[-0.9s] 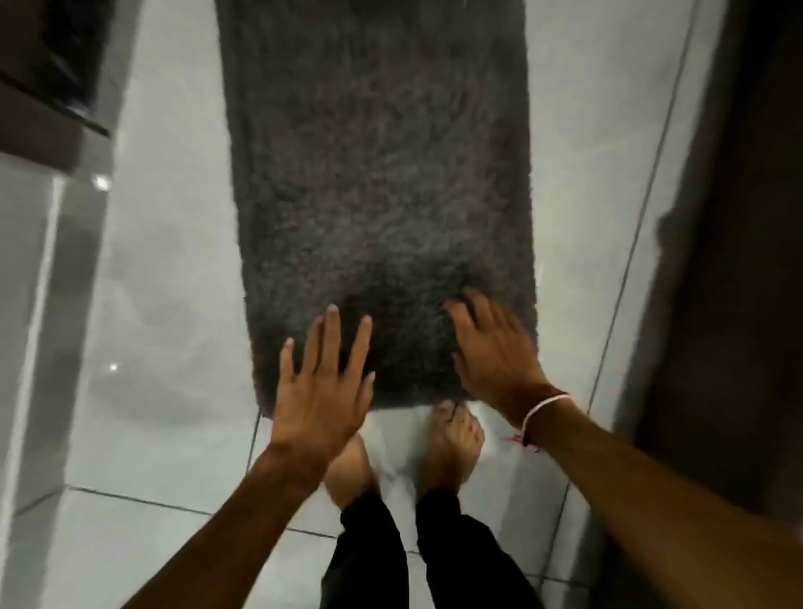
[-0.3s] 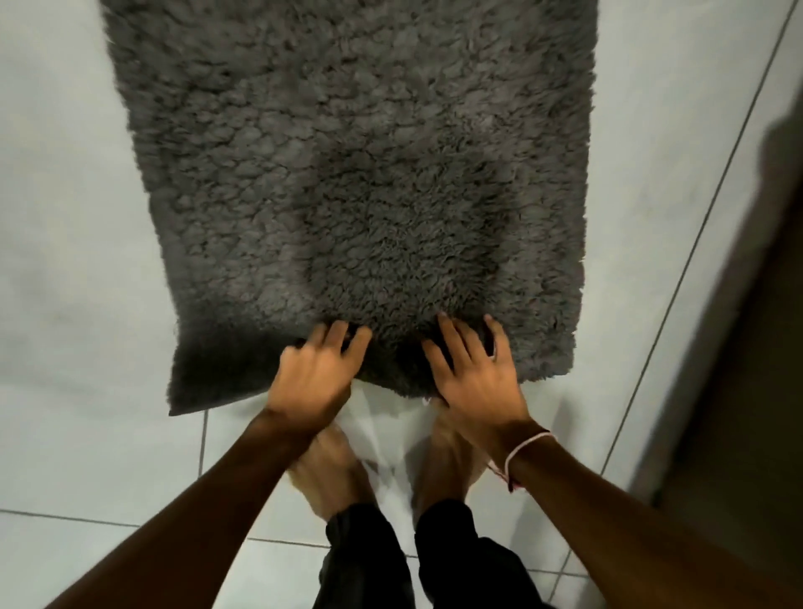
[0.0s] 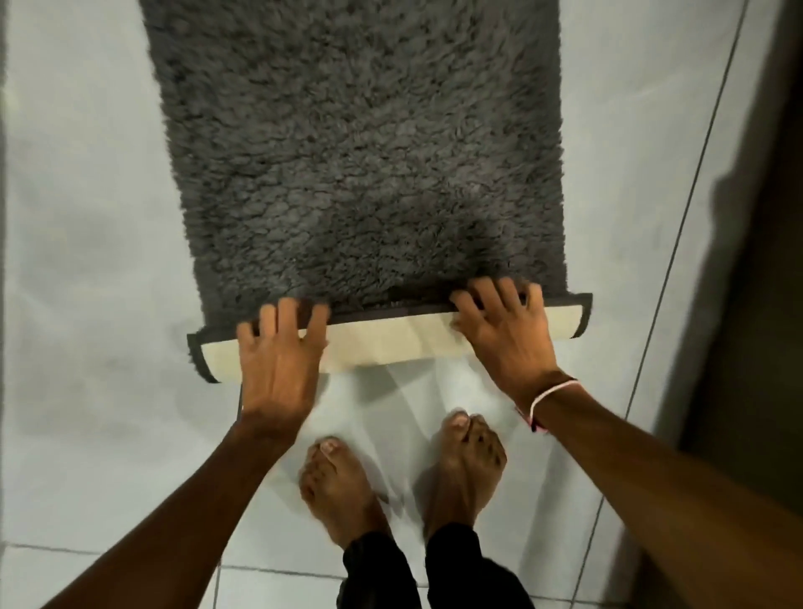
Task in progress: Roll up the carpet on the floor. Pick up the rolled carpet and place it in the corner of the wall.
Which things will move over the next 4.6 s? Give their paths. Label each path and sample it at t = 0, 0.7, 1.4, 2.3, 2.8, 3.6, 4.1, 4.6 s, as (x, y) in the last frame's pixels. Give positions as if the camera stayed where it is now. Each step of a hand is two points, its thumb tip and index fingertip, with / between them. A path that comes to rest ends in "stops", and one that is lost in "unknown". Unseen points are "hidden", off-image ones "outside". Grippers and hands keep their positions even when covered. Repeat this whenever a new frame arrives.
gray shaggy carpet with cream backing: (370, 182) (364, 215) (356, 204) (365, 265) (363, 243) (362, 312) (361, 266) (388, 153)
left hand: (307, 363)/(307, 324) (302, 436)/(317, 391) (291, 434)/(303, 361) (312, 422)/(323, 352) (305, 327)/(306, 250) (291, 362)/(311, 285) (321, 325)/(325, 236) (261, 219)/(214, 138)
right hand: (478, 323)/(470, 299) (470, 431)/(457, 389) (478, 384)/(462, 340) (473, 400)/(456, 343) (444, 319)/(442, 236) (482, 316)/(482, 262) (514, 253)/(503, 291) (532, 67)/(536, 57)

